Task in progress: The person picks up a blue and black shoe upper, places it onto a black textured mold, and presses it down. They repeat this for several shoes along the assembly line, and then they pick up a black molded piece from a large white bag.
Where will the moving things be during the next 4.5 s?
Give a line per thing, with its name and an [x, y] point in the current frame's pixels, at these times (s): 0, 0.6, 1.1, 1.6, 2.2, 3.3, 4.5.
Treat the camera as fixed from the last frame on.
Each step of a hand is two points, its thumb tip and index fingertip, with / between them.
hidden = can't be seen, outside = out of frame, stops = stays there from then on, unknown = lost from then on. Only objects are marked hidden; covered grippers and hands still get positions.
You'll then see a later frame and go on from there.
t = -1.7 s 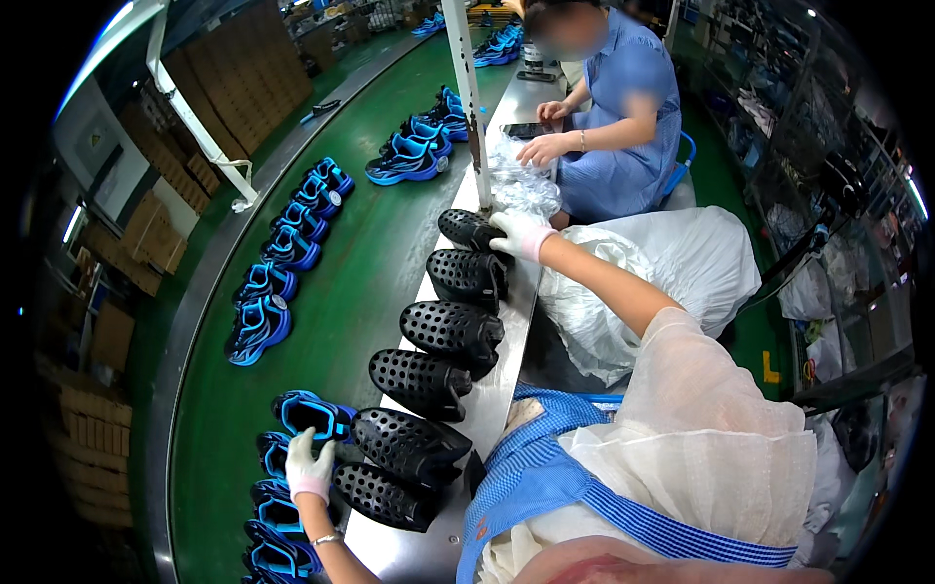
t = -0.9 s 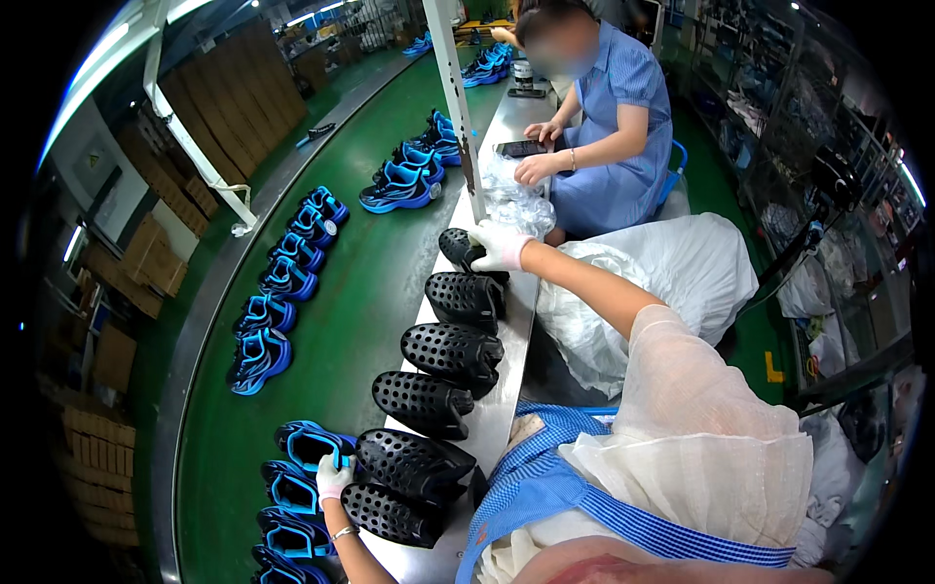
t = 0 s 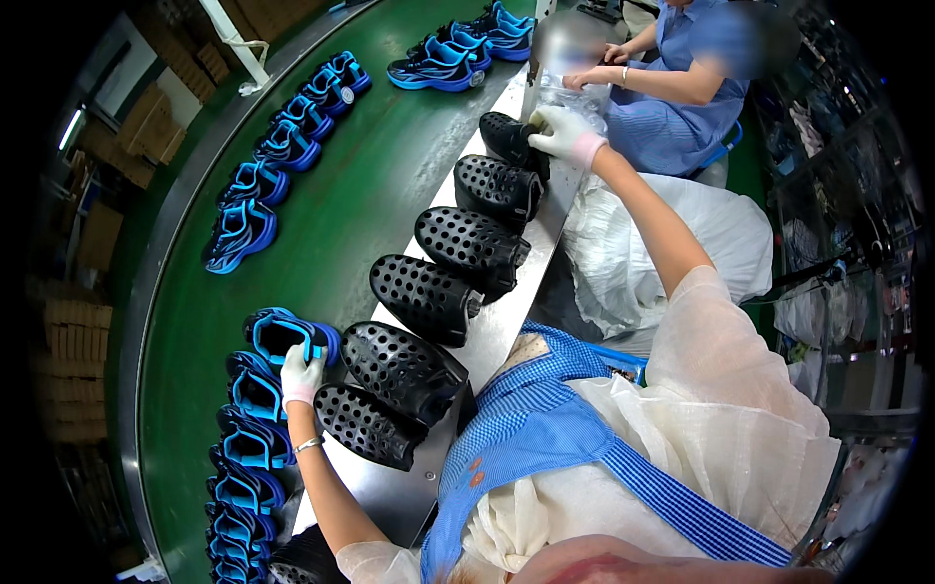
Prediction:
blue and black sneaker: [291, 337] [290, 342] [242, 396] [242, 396] [261, 369] [265, 356] [279, 355]
black perforated shoe insert: [507, 134] [494, 110] [265, 362] [272, 367] [277, 346] hidden hidden
left hand: [325, 349]/[313, 354] [306, 369]/[294, 348] [235, 364]/[259, 321] [260, 367]/[267, 348] [325, 347]/[313, 340] [341, 335]/[342, 339] [320, 364]/[301, 356]
right hand: [532, 141]/[534, 128] [517, 114]/[522, 101] [298, 331]/[277, 312] [300, 366]/[310, 330] [273, 347]/[288, 308] [286, 341]/[289, 329] [583, 204]/[585, 208]

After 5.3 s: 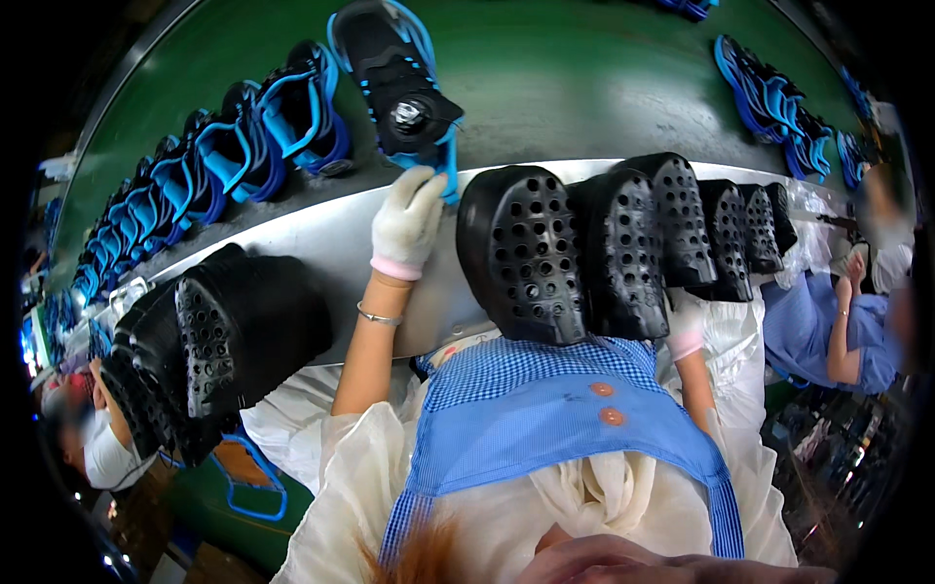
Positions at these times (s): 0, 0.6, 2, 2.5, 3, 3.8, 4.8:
blue and black sneaker: [394, 88] [434, 80] stops
large white woven bag: [723, 350] [723, 350] [728, 366] [742, 361] [741, 364] [739, 358] [714, 353]
left hand: [438, 195]/[445, 177] [407, 147]/[415, 137] [369, 226]/[366, 202] [569, 335]/[581, 320] [674, 323]/[670, 326] [729, 294]/[724, 298] [769, 295]/[780, 277]
right hand: [659, 290]/[661, 291] [676, 318]/[675, 325] [662, 333]/[662, 333] [715, 365]/[718, 366] [695, 374]/[695, 370] [816, 367]/[820, 365] [743, 302]/[744, 304]

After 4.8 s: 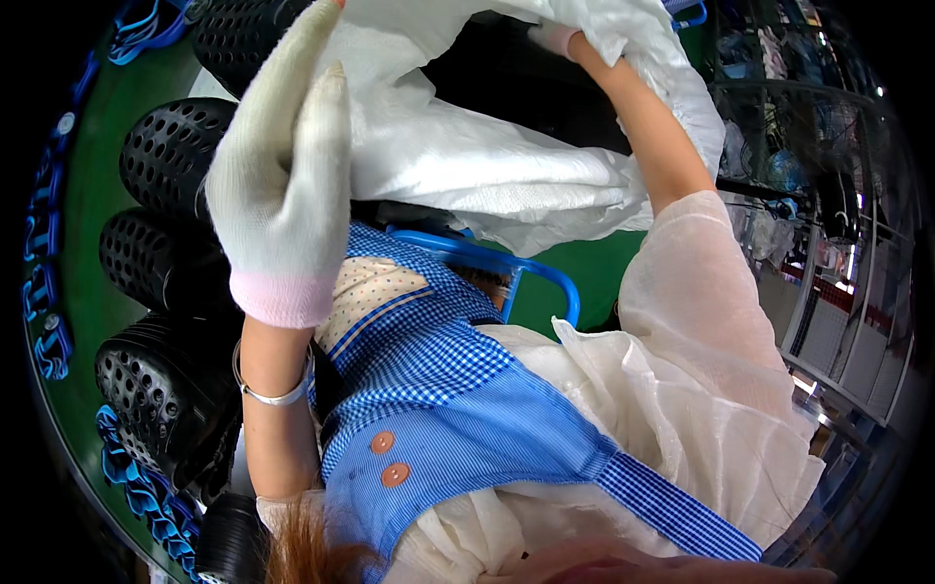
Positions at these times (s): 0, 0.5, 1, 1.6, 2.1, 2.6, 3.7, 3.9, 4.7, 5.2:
large white woven bag: [526, 146] [440, 117] [421, 109] [419, 131] [417, 140] [461, 135] [465, 170] [461, 161] [464, 155] [484, 126]
stack of black perforated inserts: hidden hidden hidden hidden hidden [534, 118] [319, 7] [299, 29] [233, 79] [257, 76]
left hand: [330, 82]/[330, 15] [349, 156]/[344, 81] [361, 155]/[349, 91] [361, 159]/[358, 98] [365, 157]/[358, 100] [349, 152]/[347, 107] [301, 107]/[370, 61] [315, 104]/[361, 75] [359, 127]/[376, 92] [357, 148]/[353, 106]
right hand: [526, 24]/[535, 22] [508, 47]/[518, 42] [501, 50]/[511, 43] [504, 62]/[515, 51] [504, 72]/[515, 57] [500, 94]/[504, 72] outside outside [252, 12]/outside [457, 105]/[442, 103]

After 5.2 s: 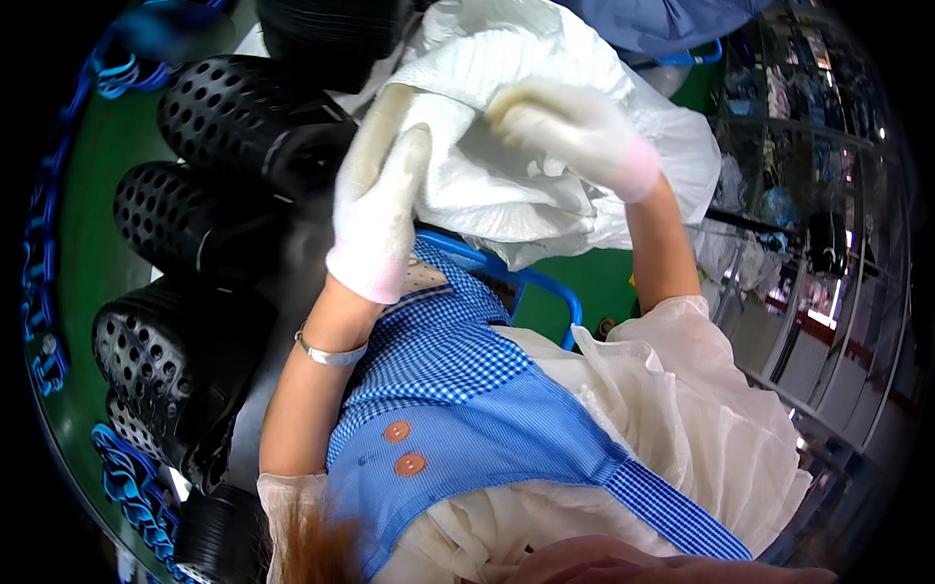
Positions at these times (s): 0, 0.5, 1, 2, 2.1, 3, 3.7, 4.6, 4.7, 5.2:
large white woven bag: [548, 131] [552, 188] [565, 190] [563, 171] [557, 170] [552, 159] [538, 152] [588, 134] stops
stack of black perforated inserts: hidden hidden hidden hidden hidden hidden [584, 141] [508, 243] [501, 259] [445, 238]
left hand: [425, 128]/[414, 89] [467, 196]/[449, 121] [495, 174]/[478, 88] [475, 118]/[448, 64] [471, 119]/[445, 65] [433, 132]/[419, 75] [431, 162]/[409, 112] [429, 195]/[435, 140] [434, 213]/[452, 142] [319, 170]/[373, 127]
right hand: [520, 107]/[501, 103] [563, 129]/[565, 117] [561, 159]/[559, 148] [564, 122]/[565, 111] [565, 122]/[566, 111] [573, 119]/[574, 106] [569, 112]/[570, 97] [456, 185]/[440, 171] [450, 193]/[435, 178] [553, 203]/[533, 131]

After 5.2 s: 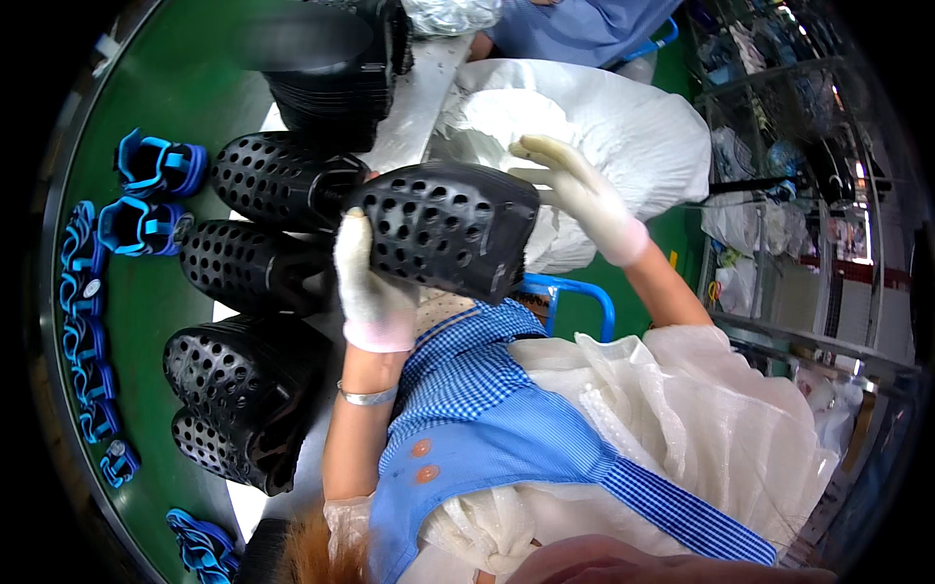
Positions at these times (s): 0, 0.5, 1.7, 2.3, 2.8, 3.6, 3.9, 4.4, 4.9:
stack of black perforated inserts: [441, 231] [524, 152] outside outside outside stops
blue and black sneaker with tag: [143, 226] [143, 226] [143, 226] [143, 226] [143, 226] [143, 226] [151, 233] [127, 272] [153, 267]
blue and black sneaker: [161, 164] [161, 164] [161, 164] [161, 164] [161, 164] [161, 164] [148, 161] [172, 205] [169, 188]
left hand: [350, 212]/[385, 178] [476, 185]/[404, 125] [402, 90]/[359, 4] [445, 200]/[414, 74] [177, 442]/[133, 423] [248, 406]/[230, 379] [240, 404]/[221, 390] [245, 397]/[225, 385] [244, 397]/[224, 383]
right hand: [541, 206]/[515, 155] [530, 243]/[526, 180] [366, 30]/outside [412, 52]/[415, 5] [543, 33]/[545, 8] [184, 219]/[159, 204] [171, 223]/[167, 199] [126, 273]/[144, 231] [182, 265]/[170, 245]

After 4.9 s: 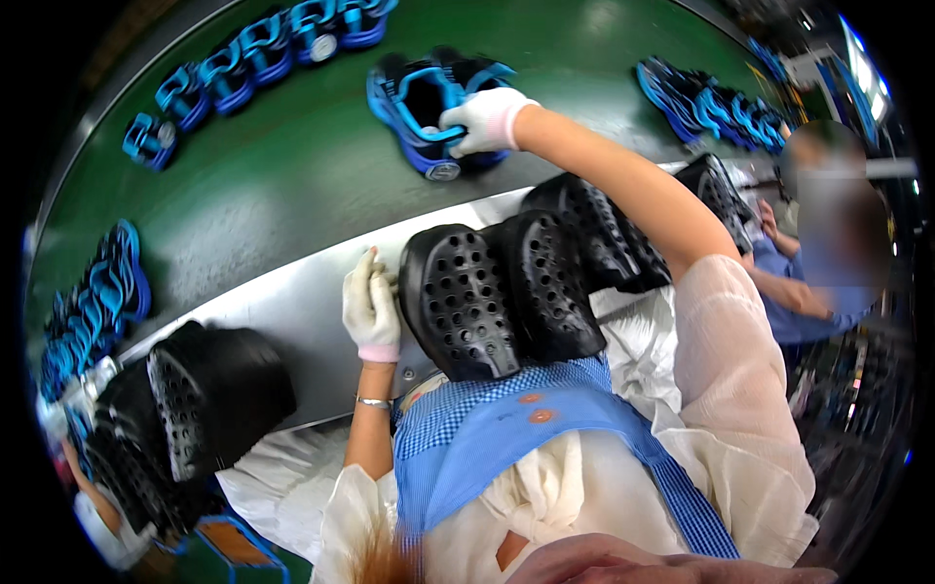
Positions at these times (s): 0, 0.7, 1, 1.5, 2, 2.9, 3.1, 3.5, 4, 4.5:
blue and black sneaker with tag: [415, 117] [393, 112] [393, 112] [393, 112] [393, 112] [393, 112] [393, 112] [367, 112] [376, 128] [364, 132]
blue and black sneaker: [479, 96] [442, 95] stops
black perforated shoe insert: hidden hidden hidden hidden hidden [380, 162] [380, 157] [419, 128] hidden hidden
left hand: [375, 277]/[372, 250] [354, 263]/[356, 240] [343, 262]/[338, 244] [372, 247]/[371, 228] [364, 248]/[365, 230] [313, 117]/[351, 113] [320, 115]/[352, 117] [422, 160]/[410, 140] [439, 168]/[428, 159] [444, 179]/[423, 173]
right hand: [456, 154]/[451, 129] [756, 239]/[758, 224] [737, 251]/[743, 220] [742, 250]/[744, 222] [760, 246]/[761, 222] [419, 179]/[442, 148] [413, 171]/[448, 148] [449, 112]/[484, 96] [400, 127]/[429, 118] [402, 136]/[396, 132]

